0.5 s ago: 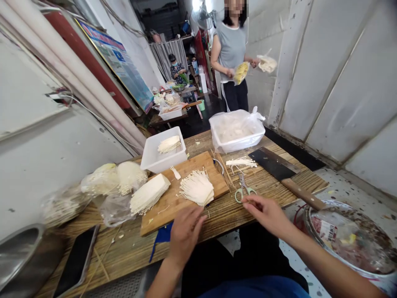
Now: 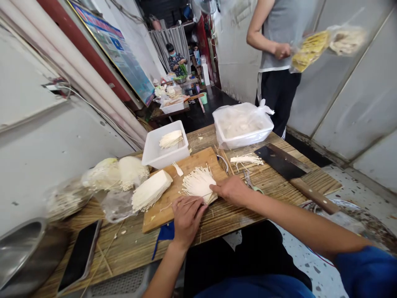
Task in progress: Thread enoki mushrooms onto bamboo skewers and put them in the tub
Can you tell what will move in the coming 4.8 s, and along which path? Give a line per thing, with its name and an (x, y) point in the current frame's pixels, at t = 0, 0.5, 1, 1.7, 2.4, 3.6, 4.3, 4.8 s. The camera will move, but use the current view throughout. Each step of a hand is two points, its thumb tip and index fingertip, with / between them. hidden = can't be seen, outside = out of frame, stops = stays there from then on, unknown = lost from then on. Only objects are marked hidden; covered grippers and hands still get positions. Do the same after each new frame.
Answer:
flat enoki mushroom bunch: (200, 185) (176, 178) (156, 171) (162, 219) (179, 230) (186, 257) (193, 260) outside
long bamboo skewer: (223, 185) (187, 167) (185, 150) (242, 188) (277, 201) (296, 230) (304, 240) (326, 288)
left hand: (205, 207)/(205, 200) (184, 176)/(179, 169) (154, 163)/(154, 159) (164, 205)/(171, 194) (183, 216)/(192, 207) (205, 242)/(211, 234) (214, 243)/(218, 235) (234, 280)/(239, 275)
right hand: (218, 191)/(216, 189) (182, 170)/(184, 171) (153, 155)/(155, 150) (228, 193)/(204, 192) (250, 213)/(224, 205) (272, 241)/(243, 233) (274, 236)/(245, 232) (278, 295)/(253, 283)

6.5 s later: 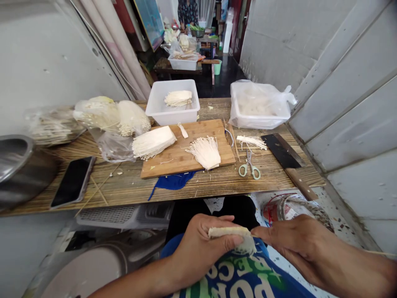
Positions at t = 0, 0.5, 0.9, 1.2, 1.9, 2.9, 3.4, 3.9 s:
flat enoki mushroom bunch: (233, 238) (234, 233) (236, 238) (236, 239) (241, 241) (243, 244) (243, 236) (246, 246)
long bamboo skewer: (307, 246) (305, 238) (306, 244) (303, 242) (305, 244) (305, 246) (305, 242) (306, 245)
left hand: (245, 238)/(249, 243) (240, 230)/(245, 231) (243, 235)/(244, 236) (243, 237)/(245, 236) (240, 237)/(243, 233) (244, 238)/(247, 238) (236, 233)/(242, 226) (243, 238)/(251, 239)
right hand: (268, 246)/(260, 259) (268, 241)/(261, 254) (267, 244)/(263, 262) (264, 245)/(269, 263) (272, 247)/(274, 259) (277, 253)/(274, 270) (277, 251)/(264, 255) (278, 254)/(273, 263)

